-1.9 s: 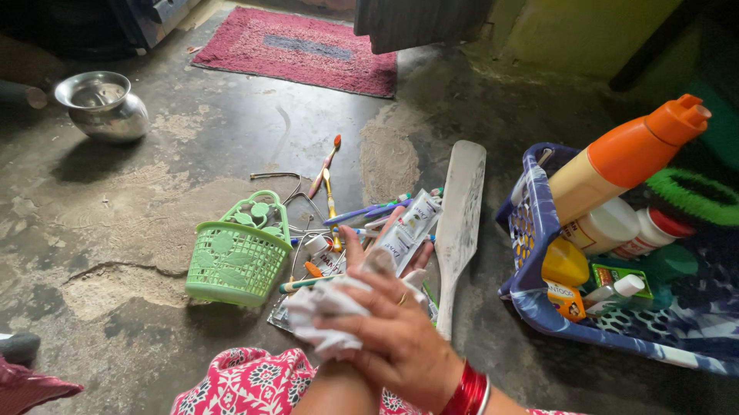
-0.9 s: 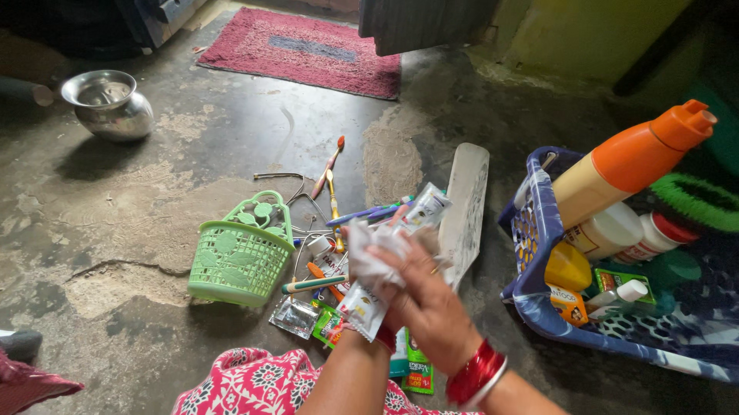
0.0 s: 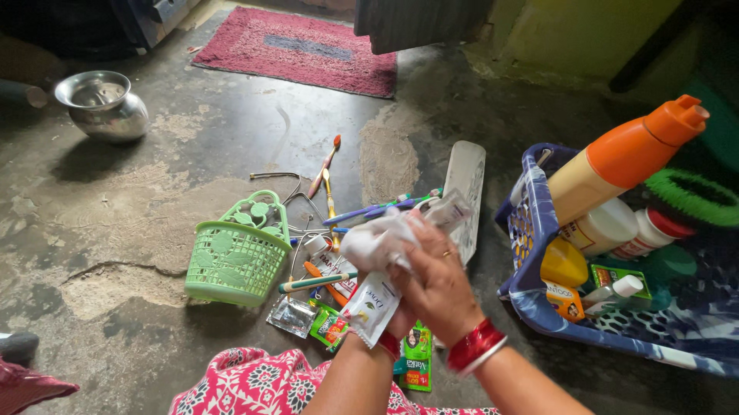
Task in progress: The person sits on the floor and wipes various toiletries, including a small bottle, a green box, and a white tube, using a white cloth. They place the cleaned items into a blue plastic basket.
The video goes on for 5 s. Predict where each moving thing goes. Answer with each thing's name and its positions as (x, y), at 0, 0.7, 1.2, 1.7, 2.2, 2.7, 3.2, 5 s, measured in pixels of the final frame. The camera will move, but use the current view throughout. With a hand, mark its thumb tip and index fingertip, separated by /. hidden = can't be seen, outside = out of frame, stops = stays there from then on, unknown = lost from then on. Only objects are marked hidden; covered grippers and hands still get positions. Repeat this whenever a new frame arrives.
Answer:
white cloth: (378, 242) (422, 211) (404, 221) (358, 280) (340, 307) (362, 269) (391, 239) (416, 215)
strip of white Dove sachets: (390, 280) (397, 273) (389, 282) (417, 230) (410, 234) (411, 223) (383, 285) (388, 284)
left hand: (354, 225)/(418, 208) (363, 229)/(423, 213) (375, 220)/(415, 202) (356, 223)/(413, 206) (361, 225)/(406, 208) (345, 225)/(403, 199) (356, 231)/(410, 218) (361, 230)/(421, 219)
right hand: (391, 273)/(385, 240) (425, 236)/(429, 205) (409, 244)/(407, 211) (376, 308)/(360, 274) (351, 351)/(328, 324) (372, 314)/(358, 278) (390, 273)/(381, 240) (409, 243)/(410, 217)

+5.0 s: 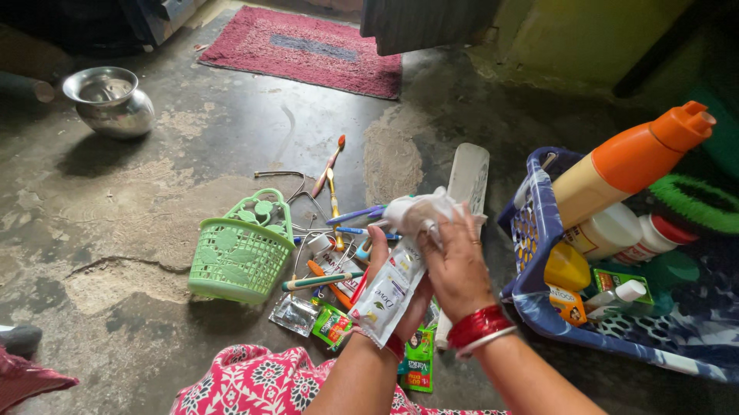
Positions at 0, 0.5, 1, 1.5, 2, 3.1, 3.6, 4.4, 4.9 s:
white cloth: (423, 214) (408, 221) (353, 276) (349, 269) (335, 295) (423, 214) (383, 238) (367, 237) (405, 208)
strip of white Dove sachets: (393, 282) (391, 286) (419, 231) (422, 231) (416, 238) (399, 285) (387, 286) (390, 243) (422, 216)
left hand: (367, 229)/(427, 219) (379, 227)/(417, 215) (360, 232)/(407, 213) (365, 256)/(386, 222) (370, 251)/(397, 227) (374, 231)/(431, 219) (375, 226)/(413, 205) (334, 209)/(383, 188) (365, 182)/(413, 162)
right hand: (415, 242)/(416, 216) (406, 245)/(404, 223) (371, 305)/(350, 269) (355, 305)/(335, 273) (358, 312)/(339, 279) (420, 238)/(424, 214) (390, 265)/(385, 235) (382, 270)/(375, 235) (421, 247)/(418, 204)

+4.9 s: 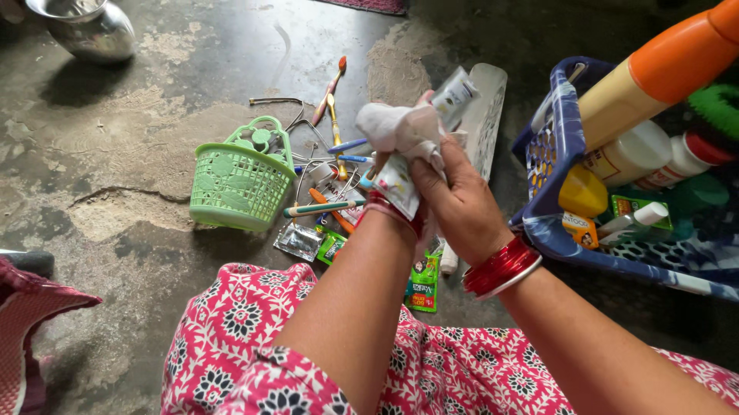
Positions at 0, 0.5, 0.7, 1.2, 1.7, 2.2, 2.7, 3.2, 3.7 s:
white cloth: (401, 128) (558, 70) (673, 90) hidden hidden (631, 17) (454, 70) (418, 100) (420, 83)
strip of white Dove sachets: (421, 144) (483, 132) (575, 9) (581, 84) outside (534, 124) (522, 69) (462, 94) (435, 124)
left hand: (361, 108)/(412, 86) (447, 28)/(509, 16) outside outside outside (530, 24)/(571, 46) (442, 42)/(491, 42) (407, 90)/(451, 83) (386, 75)/(442, 64)
right hand: (417, 168)/(415, 126) (568, 110)/(544, 66) (716, 185)/(691, 64) unknown

